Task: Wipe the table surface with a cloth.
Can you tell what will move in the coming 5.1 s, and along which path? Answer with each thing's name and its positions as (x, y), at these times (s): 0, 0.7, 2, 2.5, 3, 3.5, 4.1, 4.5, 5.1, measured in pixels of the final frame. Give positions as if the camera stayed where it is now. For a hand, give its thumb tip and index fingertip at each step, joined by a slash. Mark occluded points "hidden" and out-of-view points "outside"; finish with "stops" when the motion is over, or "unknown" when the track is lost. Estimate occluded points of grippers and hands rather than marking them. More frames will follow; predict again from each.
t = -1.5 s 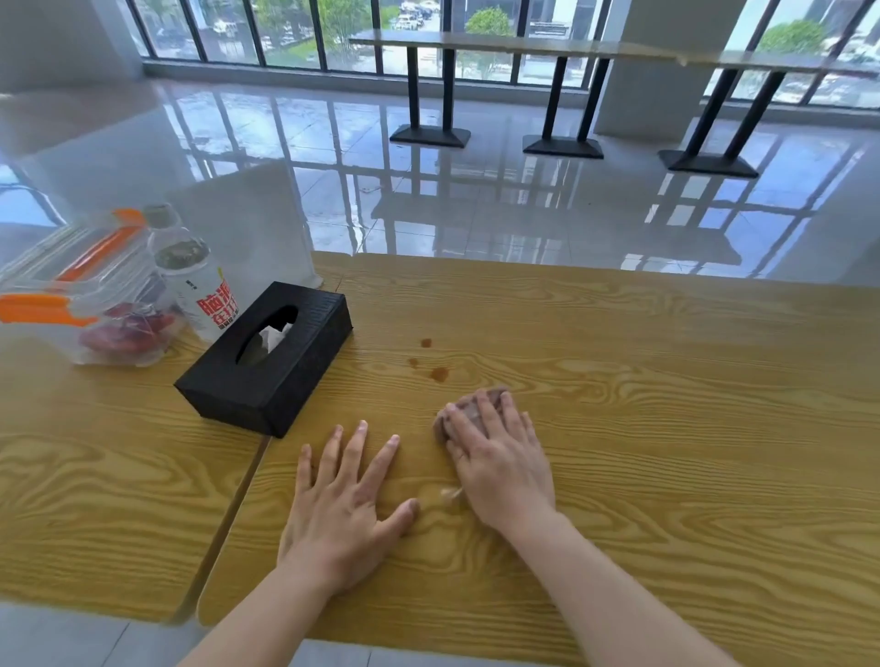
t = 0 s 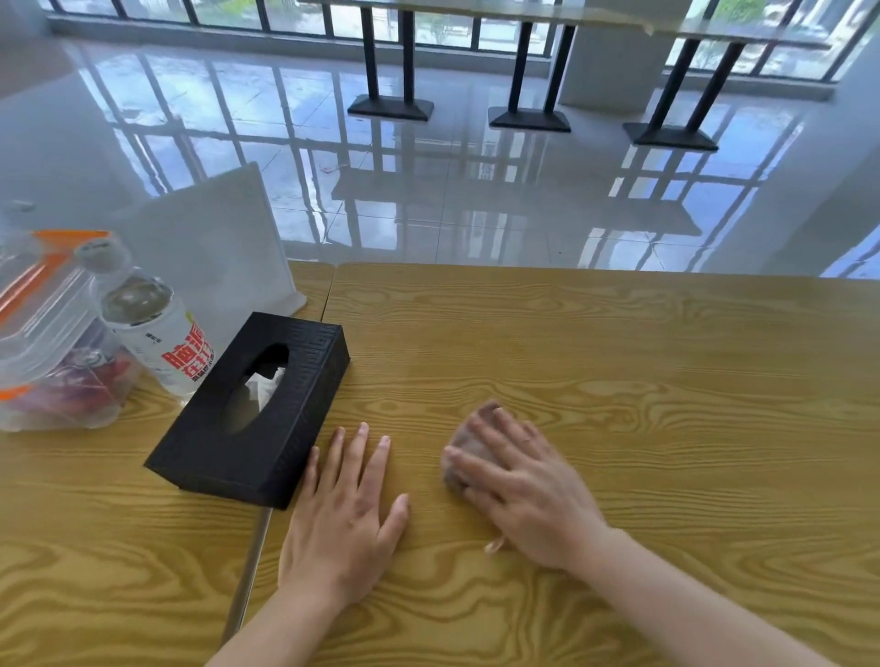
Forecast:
brown cloth: (474, 443) (673, 414) (650, 312) (589, 369) (488, 458) (471, 520) (354, 582) (250, 584) (121, 556)
left hand: (404, 492)/(382, 427) (415, 500)/(398, 441) (517, 403)/(488, 355) (459, 456)/(440, 402) (392, 533)/(383, 467) (463, 536)/(452, 464) (342, 627)/(334, 547) (210, 661)/(229, 569) (101, 588)/(116, 520)
right hand: (471, 486)/(453, 442) (651, 426)/(650, 391) (585, 310)/(603, 285) (580, 389)/(577, 356) (466, 496)/(457, 448) (502, 568)/(499, 505) (408, 641)/(386, 591) (262, 625)/(241, 627) (134, 585)/(122, 557)

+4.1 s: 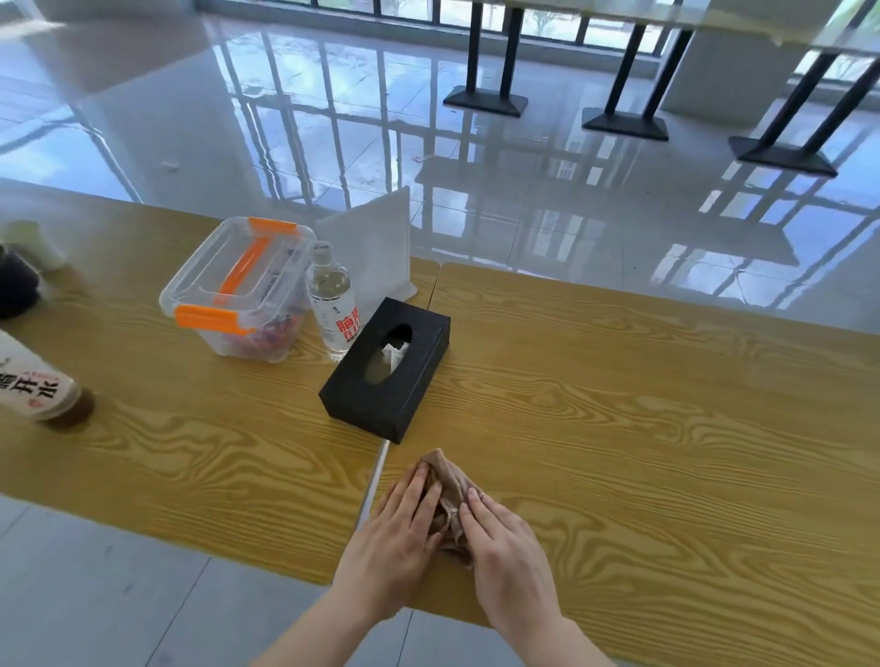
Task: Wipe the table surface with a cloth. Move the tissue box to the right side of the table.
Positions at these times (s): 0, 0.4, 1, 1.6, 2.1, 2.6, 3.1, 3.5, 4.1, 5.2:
brown cloth: (447, 502) (372, 488) (296, 448) (311, 449) (297, 437) stops
black tissue box: (388, 367) (388, 367) (388, 367) (388, 367) (388, 367) (390, 371) (385, 380) (405, 373) (525, 378) (779, 434)
left hand: (441, 525)/(435, 477) (345, 531)/(360, 477) (297, 467)/(300, 428) (310, 445)/(308, 408) (345, 378)/(322, 352) (358, 378)/(329, 364) (373, 373)/(341, 363) (390, 358)/(368, 339) (513, 341)/(500, 311) (871, 389)/(835, 366)
right hand: (482, 546)/(466, 514) (389, 513)/(376, 511) (313, 470)/(303, 451) (341, 450)/(329, 417) (425, 359)/(434, 328) (428, 336)/(447, 299) (420, 328)/(431, 313) (448, 323)/(458, 311) (591, 342)/(611, 336) outside

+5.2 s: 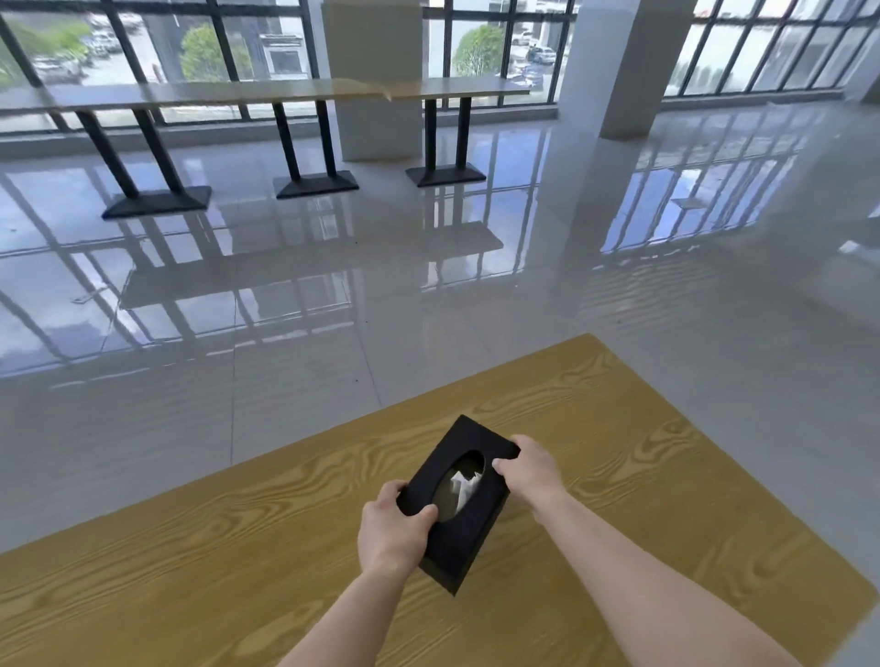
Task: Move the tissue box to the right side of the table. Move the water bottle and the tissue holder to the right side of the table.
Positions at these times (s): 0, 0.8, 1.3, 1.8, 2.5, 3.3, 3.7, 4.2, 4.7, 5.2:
black tissue box: (458, 501) (512, 461) (515, 454) (500, 459) stops
white upright holder stand: outside outside outside outside outside outside outside outside outside (114, 580)
left hand: (431, 501)/(408, 481) (487, 453)/(460, 426) (425, 477)/(397, 433) (248, 564)/(207, 508) outside outside outside outside outside outside
right hand: (495, 459)/(508, 442) (545, 427)/(556, 408) (474, 443)/(478, 410) (301, 524)/(299, 474) outside outside outside outside outside (120, 516)/(99, 548)

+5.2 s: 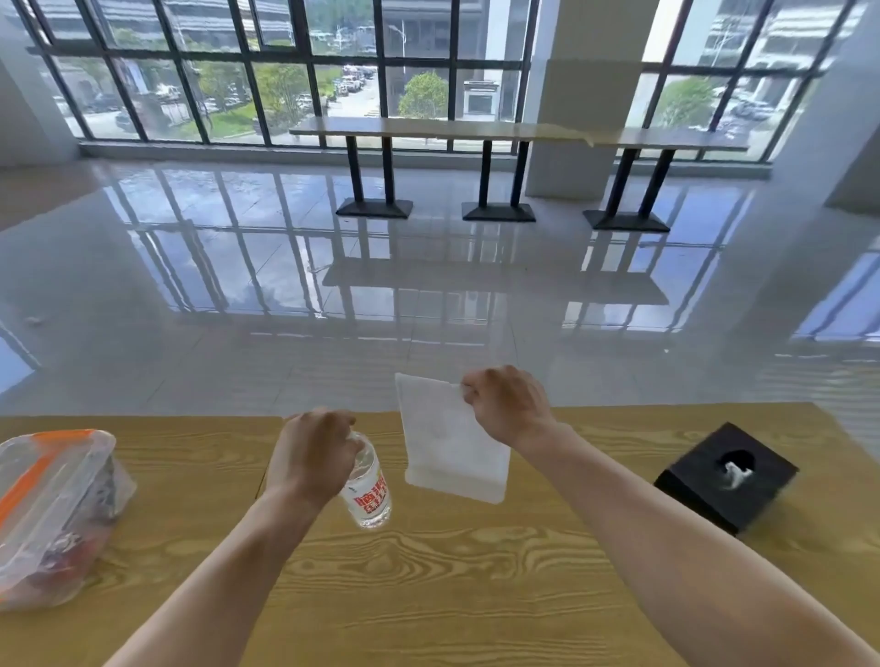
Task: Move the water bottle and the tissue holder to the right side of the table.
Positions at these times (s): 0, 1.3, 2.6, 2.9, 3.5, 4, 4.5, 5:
black tissue box: (729, 477) (729, 477) (729, 477) (729, 477) (729, 477) (713, 475) (685, 479) (688, 483)
clear water bottle with red lettering: (363, 484) (631, 521) (655, 519) (663, 522) (651, 503) stops
white upright holder stand: (454, 439) (835, 497) outside outside outside outside outside outside
left hand: (356, 438)/(349, 421) (675, 471)/(667, 451) (703, 477)/(699, 455) (709, 481)/(714, 472) (781, 455)/(773, 434) (830, 486)/(807, 456) (785, 490)/(764, 441) (773, 493)/(762, 449)
right hand: (490, 394)/(484, 407) outside outside outside outside outside outside outside

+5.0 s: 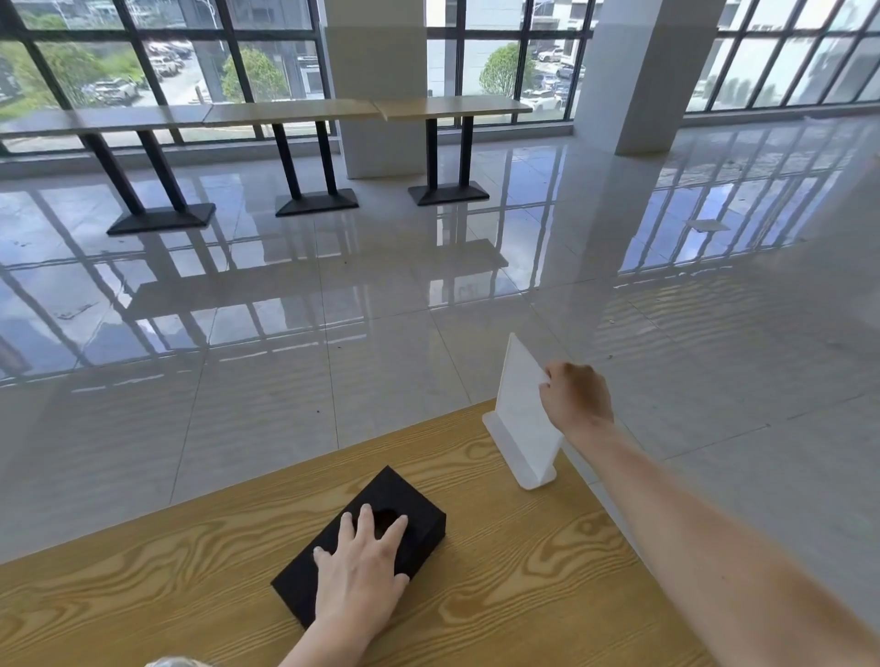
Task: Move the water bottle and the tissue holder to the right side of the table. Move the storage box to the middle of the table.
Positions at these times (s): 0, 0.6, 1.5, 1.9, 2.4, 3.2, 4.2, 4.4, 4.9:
left hand: (404, 566)/(402, 504) (405, 568)/(402, 505) (406, 568)/(402, 505) (410, 558)/(397, 499) (366, 525)/(344, 457) outside unknown
right hand: (557, 387)/(554, 393) (555, 383)/(557, 390) (552, 389)/(562, 396) (547, 383)/(566, 383) (483, 409)/(491, 380) (14, 611)/(49, 535) outside outside outside

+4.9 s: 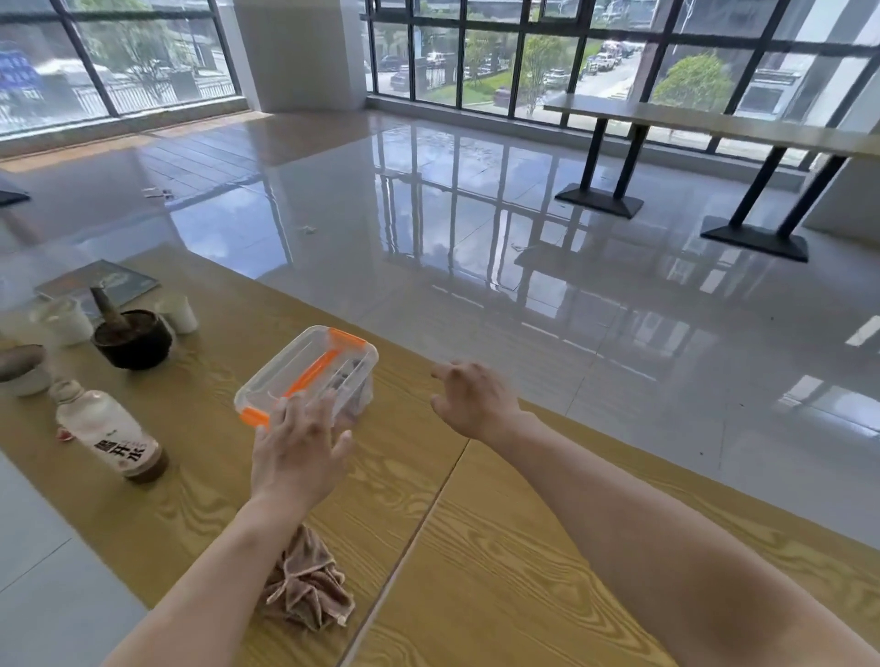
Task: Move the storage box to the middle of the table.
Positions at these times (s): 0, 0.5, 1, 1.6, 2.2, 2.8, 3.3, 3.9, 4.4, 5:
clear storage box with orange handle: (311, 381) (315, 400) (316, 402) (410, 393) (549, 479) (700, 580) (731, 632) (745, 647) (749, 650) outside
left hand: (346, 436)/(326, 400) (292, 390)/(254, 377) (289, 389)/(260, 376) (378, 381)/(351, 352) (522, 456)/(504, 404) (696, 558)/(684, 495) (736, 595)/(734, 537) (740, 606)/(742, 549) (759, 622)/(750, 558) (780, 655)/(759, 580)
right hand: (434, 394)/(441, 384) (361, 345)/(376, 339) (365, 356)/(368, 356) (463, 370)/(468, 370) (624, 501)/(635, 507) outside outside outside outside outside

